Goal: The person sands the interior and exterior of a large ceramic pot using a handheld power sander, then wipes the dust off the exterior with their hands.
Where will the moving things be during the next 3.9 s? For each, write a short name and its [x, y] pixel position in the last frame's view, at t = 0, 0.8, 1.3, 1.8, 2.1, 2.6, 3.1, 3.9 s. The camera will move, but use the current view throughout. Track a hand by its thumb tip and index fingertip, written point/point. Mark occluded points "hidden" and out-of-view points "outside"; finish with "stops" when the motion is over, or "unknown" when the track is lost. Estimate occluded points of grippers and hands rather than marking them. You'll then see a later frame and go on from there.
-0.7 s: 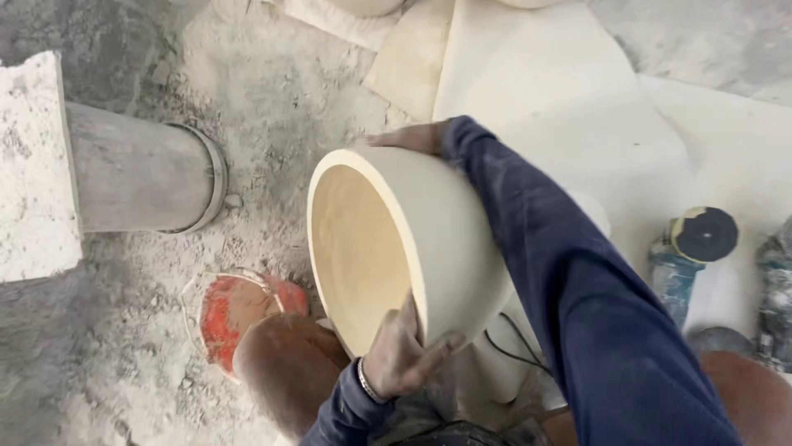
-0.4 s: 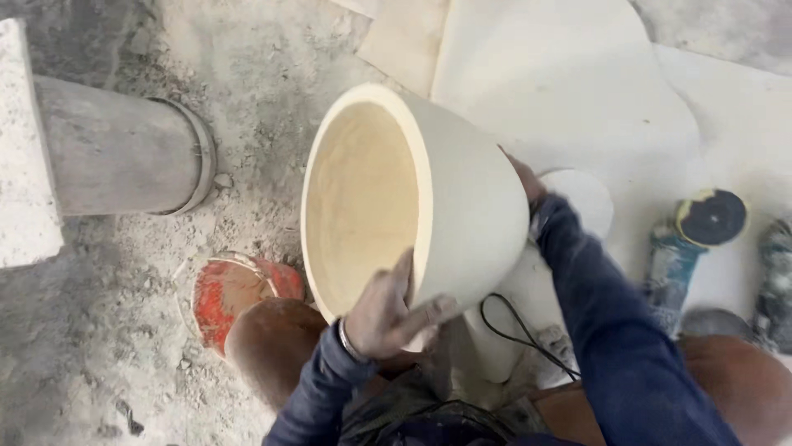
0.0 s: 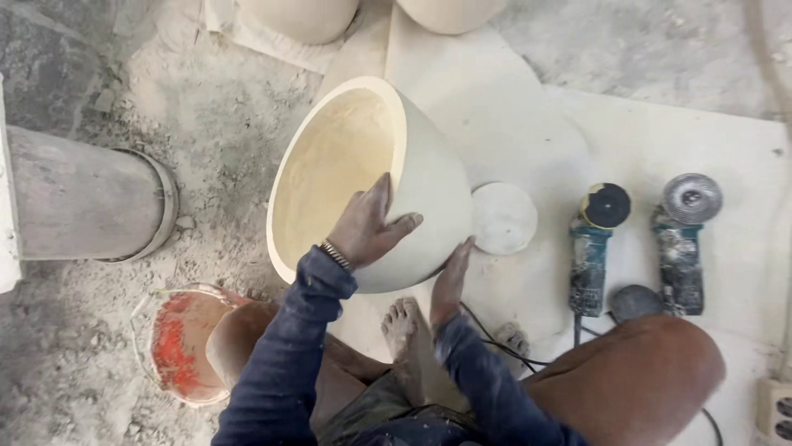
large cream ceramic pot: [369, 188] [427, 231] [435, 250] [434, 263] [419, 259] [440, 234] [464, 140] [416, 317]
left hand: [422, 220]/[394, 181] [329, 183]/[340, 164] [552, 235]/[523, 212] [364, 255]/[351, 244] [343, 248]/[327, 243] [345, 175]/[340, 180] [368, 102]/[361, 107] [174, 332]/[147, 334]
right hand: [463, 234]/[471, 215] [509, 275]/[499, 262] [505, 273]/[517, 256] [515, 295]/[537, 285] [515, 283]/[532, 286] [544, 242]/[564, 243] [563, 140]/[582, 135] outside

